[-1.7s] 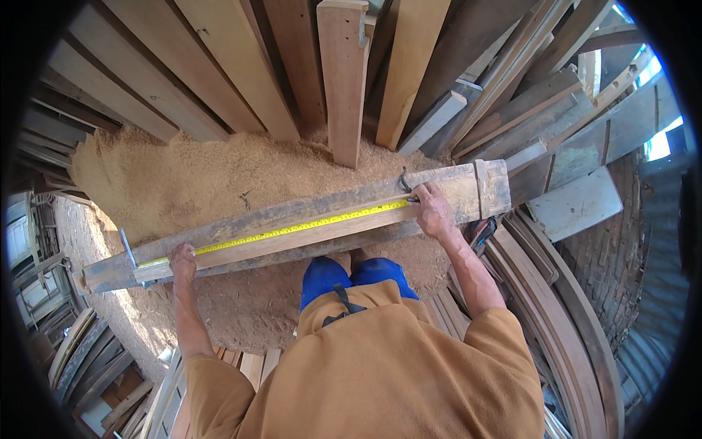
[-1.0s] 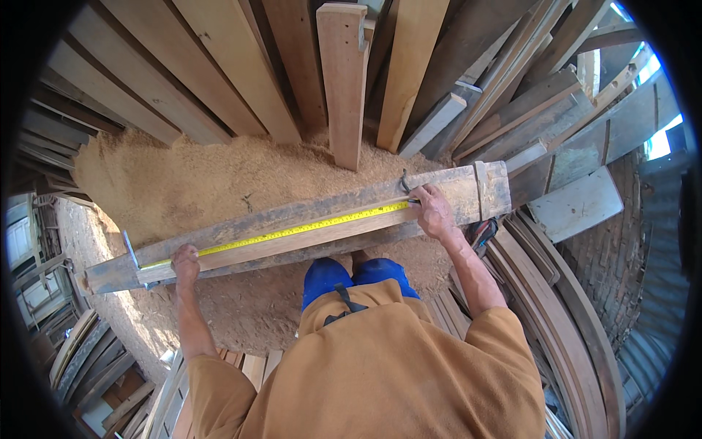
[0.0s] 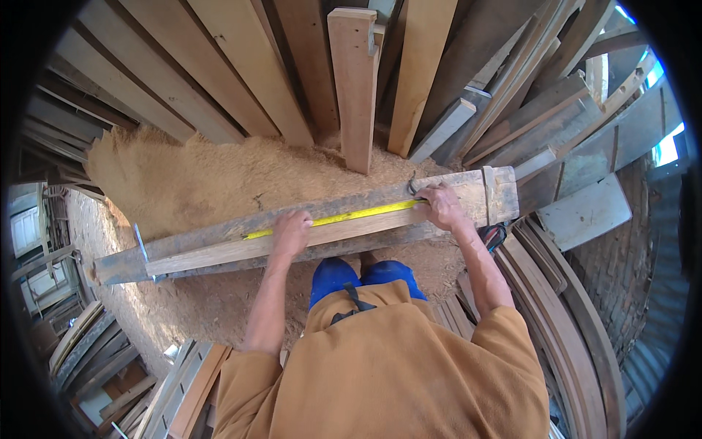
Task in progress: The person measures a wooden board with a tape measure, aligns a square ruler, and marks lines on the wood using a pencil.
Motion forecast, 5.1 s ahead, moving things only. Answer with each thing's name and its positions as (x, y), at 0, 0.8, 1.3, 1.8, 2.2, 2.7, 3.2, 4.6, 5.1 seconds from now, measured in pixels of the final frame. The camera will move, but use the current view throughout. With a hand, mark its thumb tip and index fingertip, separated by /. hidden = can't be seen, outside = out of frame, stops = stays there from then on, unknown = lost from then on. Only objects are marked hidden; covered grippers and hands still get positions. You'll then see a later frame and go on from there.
yellow tape measure: (351, 215) (382, 210) (390, 207) (394, 207) (393, 207) (390, 208) stops
left hand: (309, 223)/(307, 222) (346, 217)/(345, 216) (353, 213)/(350, 212) (362, 212)/(359, 210) (365, 211)/(363, 209) (363, 212)/(360, 211) (355, 215)/(353, 214) (348, 214)/(345, 214) (348, 215)/(345, 214)

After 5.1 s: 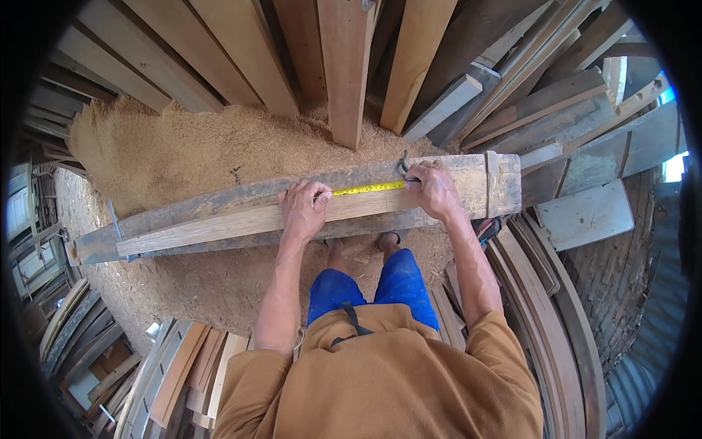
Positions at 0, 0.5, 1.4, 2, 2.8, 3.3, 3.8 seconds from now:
black pencil: (412, 180) (411, 181) (415, 184) (419, 184) (424, 207) (415, 201) (416, 201)
right hand: (410, 187)/(410, 177) (413, 187)/(411, 179) (420, 190)/(412, 176) (418, 183)/(416, 167) (406, 192)/(409, 185) (397, 190)/(399, 185) (398, 190)/(398, 185)

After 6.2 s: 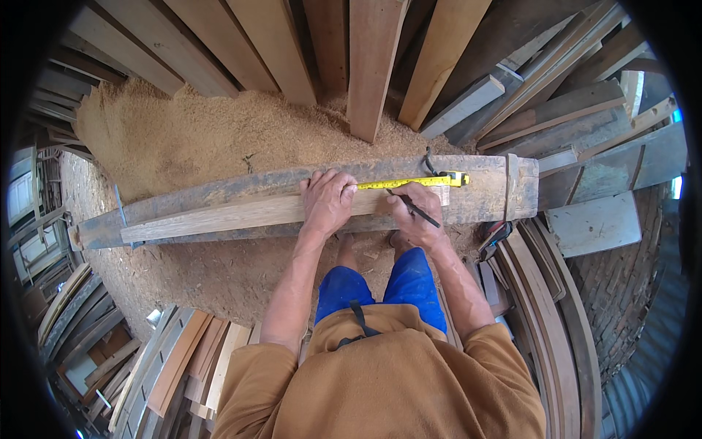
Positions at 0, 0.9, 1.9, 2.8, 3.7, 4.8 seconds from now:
black pencil: (415, 209) hidden (432, 204) (445, 201) (459, 207) (440, 201)
left hand: (352, 188)/(352, 186) (352, 189)/(351, 186) (352, 189)/(352, 186) (349, 190)/(348, 186) (349, 189)/(347, 186) (378, 186)/(375, 182)

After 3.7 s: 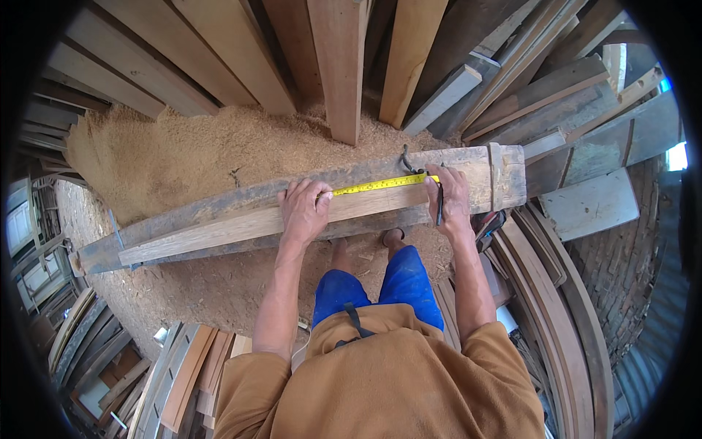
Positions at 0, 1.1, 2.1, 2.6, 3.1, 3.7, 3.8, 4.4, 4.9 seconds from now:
yellow tape measure: (389, 182) (387, 184) (383, 183) (383, 184) (406, 181) stops
black pencil: (440, 203) (420, 199) (417, 199) (417, 199) (448, 199) (431, 207) (431, 207) (433, 208) (446, 189)
left hand: (328, 196)/(326, 193) (356, 190)/(353, 187) stops
right hand: (426, 180)/(428, 168) (412, 179)/(412, 176) (409, 180)/(406, 177) (409, 179)/(408, 176) (432, 180)/(438, 167) (415, 198)/(417, 192) (415, 198)/(416, 191) (415, 197)/(416, 193) (442, 183)/(437, 161)

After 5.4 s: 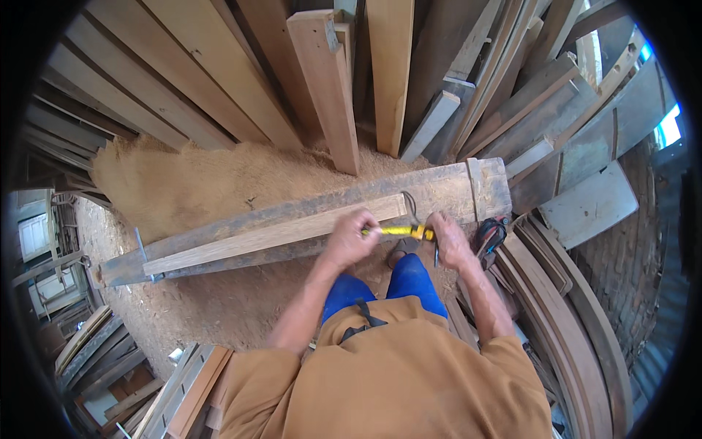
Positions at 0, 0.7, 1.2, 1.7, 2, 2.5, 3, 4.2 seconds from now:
yellow tape measure: (412, 230) (438, 191) (449, 197) stops
black pencil: (437, 254) hidden hidden (345, 207) (351, 211) (301, 216) (356, 227) (430, 226)
metal try square: (143, 251) (143, 251) (143, 251) (143, 251) (152, 260) (134, 243) (314, 207) (375, 173)
left hand: (379, 231)/(372, 225) (335, 258)/(318, 235) (196, 277)/(204, 279) (170, 270)/(180, 270) (175, 275)/(179, 280) (154, 255)/(158, 254) (332, 248)/(326, 239) (369, 237)/(385, 218)
right hand: (427, 240)/(430, 226) (453, 191)/(455, 192) (377, 201)/(387, 185) (339, 231)/(348, 202) (343, 234)/(354, 207) (297, 230)/(308, 218) (337, 239)/(337, 238) (420, 222)/(417, 224)

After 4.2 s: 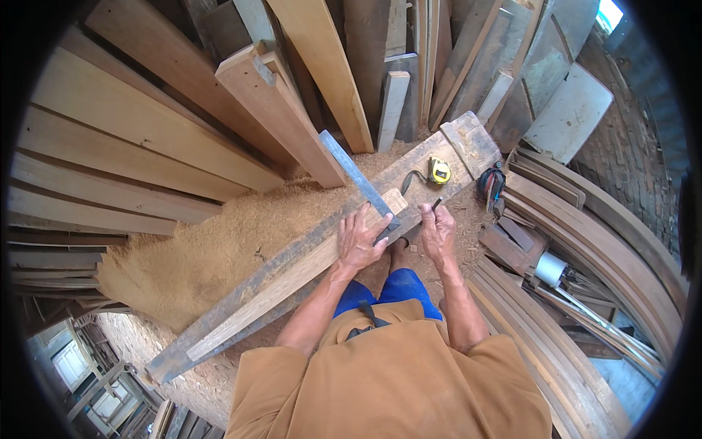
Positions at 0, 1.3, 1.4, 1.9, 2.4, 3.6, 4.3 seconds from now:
black pencil: (434, 206) (402, 210) (401, 211) (406, 206) (403, 220) (430, 235) (425, 255)
metal try square: (364, 184) (362, 181) (361, 181) (363, 182) (362, 188) (385, 227) (400, 223)
long pale wooden board: (305, 271) (305, 271) (305, 271) (305, 271) (305, 271) (287, 259) (291, 268)
left hand: (383, 241)/(391, 217) (381, 241)/(392, 214) (381, 240)/(392, 215) (382, 240)/(392, 215) (383, 241)/(389, 214) (288, 281)/(270, 261) (296, 285)/(278, 266)
right hand: (423, 207)/(421, 210) (399, 211)/(397, 200) (398, 212)/(397, 202) (406, 209)/(401, 200) (399, 220)/(399, 217) (417, 228)/(410, 229) (432, 228)/(427, 229)

